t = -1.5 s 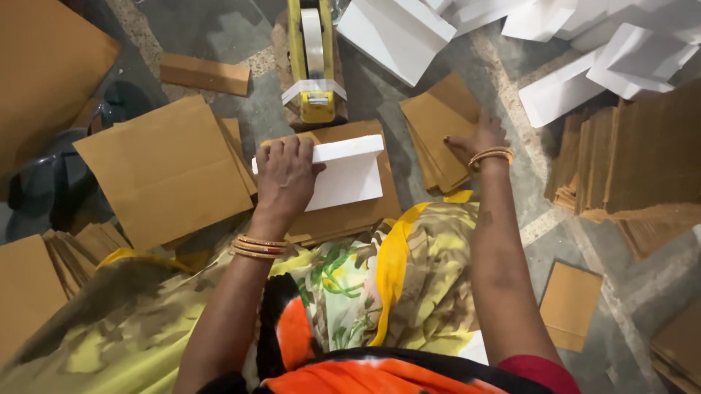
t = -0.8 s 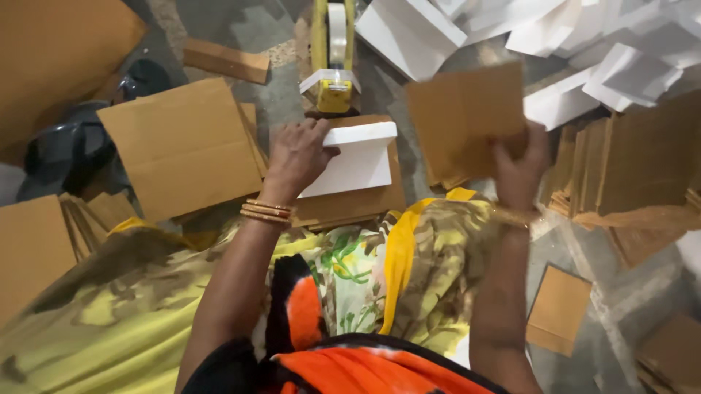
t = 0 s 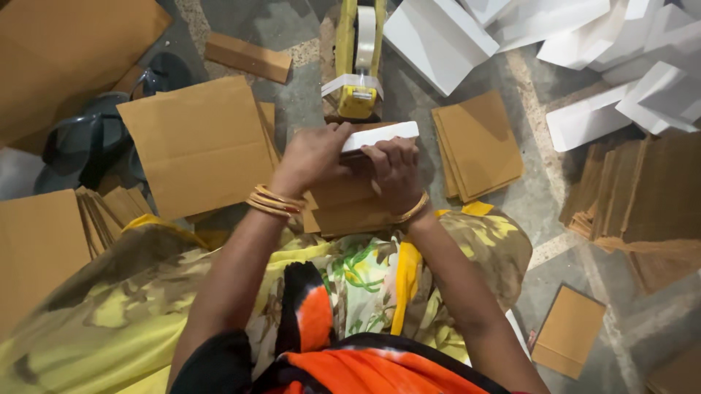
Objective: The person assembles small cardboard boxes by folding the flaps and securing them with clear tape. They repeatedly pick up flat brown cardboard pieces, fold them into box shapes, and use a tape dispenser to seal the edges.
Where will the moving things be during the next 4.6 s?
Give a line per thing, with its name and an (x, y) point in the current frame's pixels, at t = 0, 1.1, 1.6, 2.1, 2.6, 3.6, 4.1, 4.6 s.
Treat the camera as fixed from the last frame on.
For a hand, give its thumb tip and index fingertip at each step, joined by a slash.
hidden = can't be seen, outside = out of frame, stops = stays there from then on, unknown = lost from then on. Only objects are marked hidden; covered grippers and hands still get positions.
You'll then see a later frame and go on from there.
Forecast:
white L-shaped foam piece: (372, 136) (333, 121) (362, 138) (361, 136) (363, 130) (354, 132) (356, 118) (352, 128)
brown cardboard sheet: (345, 186) (331, 171) (349, 185) (356, 178) (362, 167) (362, 167) (356, 157) (356, 163)
left hand: (350, 164)/(345, 134) (310, 141)/(272, 116) (318, 150)/(320, 134) (338, 141)/(341, 129) (344, 145)/(345, 113) (343, 146)/(338, 129) (338, 137)/(339, 115) (338, 146)/(338, 122)
right hand: (369, 166)/(364, 145) (353, 144)/(379, 112) (369, 149)/(393, 122) (371, 149)/(405, 116) (374, 145)/(406, 113) (382, 64)/(379, 73) (384, 152)/(384, 148) (397, 146)/(403, 128)

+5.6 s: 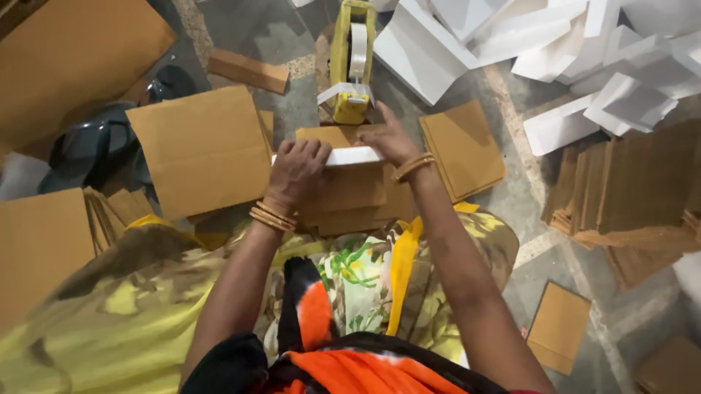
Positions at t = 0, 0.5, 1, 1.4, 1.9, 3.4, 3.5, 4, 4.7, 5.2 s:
white L-shaped foam piece: (340, 156) (344, 164) (373, 158) (372, 157) (387, 143) (373, 159) (374, 165) (374, 166) (366, 158) (366, 144)
brown cardboard sheet: (348, 187) (350, 197) (367, 189) (371, 189) (396, 175) (372, 192) (374, 196) (373, 201) (372, 197) (372, 187)
left hand: (326, 167)/(326, 152) (325, 172)/(333, 154) (317, 159)/(327, 147) (323, 161)/(328, 151) (328, 151)/(335, 137) (337, 176)/(345, 150) (342, 180)/(344, 157) (352, 189)/(357, 156) (341, 173)/(336, 151) (355, 165)/(355, 135)
right hand: (364, 139)/(377, 104) (375, 148)/(374, 126) (421, 176)/(405, 149) (372, 88)/(367, 91) (356, 172)/(355, 169) (355, 139)/(368, 93) (356, 144)/(364, 103) (351, 142)/(350, 114) (374, 172)/(370, 144) (378, 188)/(386, 171)

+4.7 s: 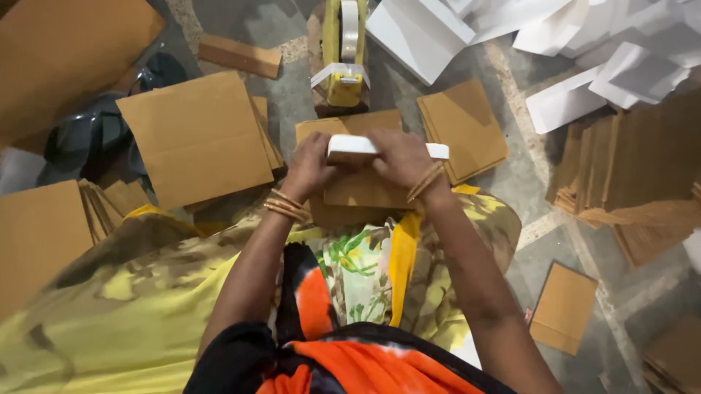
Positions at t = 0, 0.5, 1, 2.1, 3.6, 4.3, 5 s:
white L-shaped foam piece: (364, 146) (363, 131) (352, 140) (337, 136) (335, 137) (350, 164) (372, 153)
brown cardboard sheet: (370, 184) (370, 174) (349, 183) (342, 170) (339, 172) (348, 194) (366, 183)
brown cardboard backing sheet: hidden (398, 130) (278, 163) (267, 140) (340, 125) (364, 155) hidden
left hand: (339, 162)/(334, 140) (352, 151)/(350, 121) (342, 152)/(339, 125) (324, 141)/(327, 128) (317, 151)/(324, 130) (339, 169)/(344, 151) (326, 162)/(335, 144)
right hand: (371, 158)/(367, 131) (376, 176)/(384, 158) (374, 158)/(379, 111) (369, 127)/(367, 127) (351, 109)/(360, 73) (375, 142)/(376, 119) (379, 96)/(368, 86)

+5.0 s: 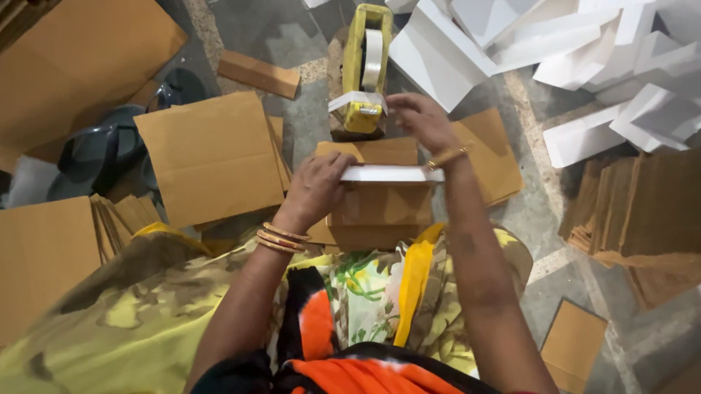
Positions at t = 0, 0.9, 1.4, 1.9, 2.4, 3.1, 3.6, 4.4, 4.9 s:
white L-shaped foam piece: (389, 174) (398, 152) (382, 158) (388, 161) (388, 166) (381, 171) (345, 176) hidden hidden
brown cardboard sheet: (381, 204) (410, 184) (377, 194) (385, 197) (388, 197) (378, 204) (355, 212) hidden hidden
brown cardboard backing sheet: hidden (392, 141) (376, 147) hidden hidden hidden hidden hidden hidden
brown cardboard backing sheet: (370, 153) (370, 153) (370, 153) (370, 153) (370, 153) (370, 153) (370, 153) (370, 153) (380, 167)
left hand: (341, 180)/(352, 163) (367, 168)/(359, 137) (366, 178)/(360, 152) (368, 178)/(365, 155) (359, 185)/(358, 160) (361, 187)/(360, 163) (335, 181)/(333, 165) (272, 149)/(257, 135) (337, 188)/(308, 142)
right hand: (398, 116)/(387, 105) (364, 183)/(361, 176) (388, 155)/(396, 137) (370, 125)/(384, 92) (366, 142)/(372, 101) (355, 143)/(368, 127) (353, 197)/(336, 164) (406, 145)/(420, 125) (478, 117)/(508, 99)

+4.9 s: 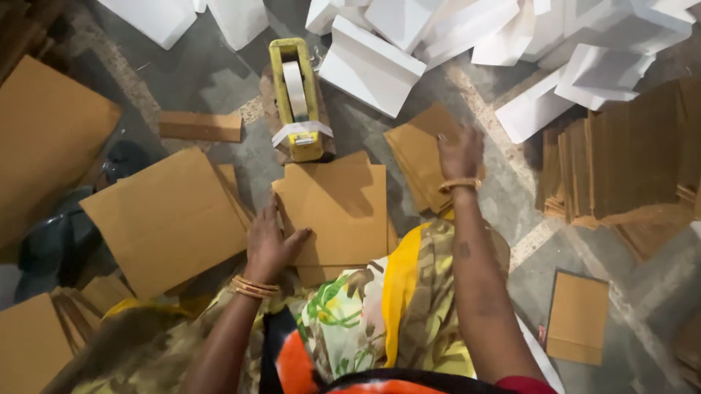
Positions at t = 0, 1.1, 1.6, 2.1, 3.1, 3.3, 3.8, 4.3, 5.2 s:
white L-shaped foam piece: (370, 67) (337, 274) (327, 286) (324, 290) (319, 279) (317, 284) (325, 300) (314, 309) (319, 271)
brown cardboard backing sheet: (334, 213) (341, 212) (326, 214) (325, 210) (313, 206) (311, 212) (343, 200) (324, 224) (329, 226)
left hand: (308, 232)/(271, 192) (309, 200)/(293, 174) (280, 193)/(264, 179) (281, 209)/(274, 171) (290, 193)/(301, 164) (283, 200)/(294, 171) (315, 222)/(321, 216) (294, 219)/(283, 180) (327, 240)/(317, 218)
right hand: (437, 137)/(462, 115) (396, 257)/(381, 235) (385, 285)/(371, 262) (388, 286)/(371, 263) (373, 265)/(356, 243) (373, 272)/(353, 248) (374, 297)/(359, 274) (368, 302)/(350, 282) (368, 256)/(347, 228)

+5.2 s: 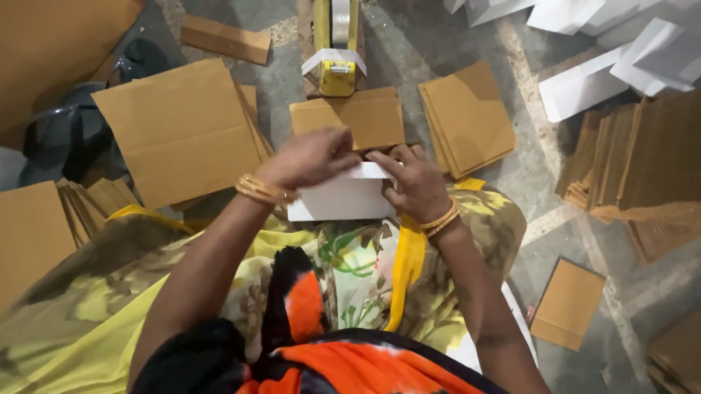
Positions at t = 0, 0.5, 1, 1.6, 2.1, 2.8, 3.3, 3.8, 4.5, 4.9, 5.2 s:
white L-shaped foam piece: (342, 192) (352, 150) (360, 154) (364, 146) (365, 147) (366, 143) (363, 145) (359, 126) (362, 125) (370, 115) (373, 130)
brown cardboard backing sheet: (356, 148) (329, 107) (335, 112) (326, 102) (326, 102) (327, 99) (321, 103) hidden hidden hidden hidden
brown cardboard sheet: (469, 115) (469, 115) (469, 115) (475, 100) (473, 102) (483, 96) (508, 96) (333, 186) (340, 162) (362, 160) (370, 175)
left hand: (349, 166)/(340, 143) (332, 145)/(328, 114) (341, 144)/(326, 115) (346, 141)/(338, 115) (346, 139)/(338, 114) (347, 138)/(339, 114) (347, 141)/(339, 117) (345, 139)/(335, 116) (332, 141)/(333, 117) (338, 139)/(336, 116) (350, 154)/(346, 128)
right hand: (388, 188)/(373, 155) (387, 144)/(402, 116) (383, 146)/(395, 117) (456, 135)/(500, 98) (451, 136)/(489, 102) (477, 125)/(519, 99) (519, 129)/(539, 108) (365, 157)/(347, 140) (343, 188)/(342, 161) (388, 155)/(393, 139) (419, 126)/(419, 101)

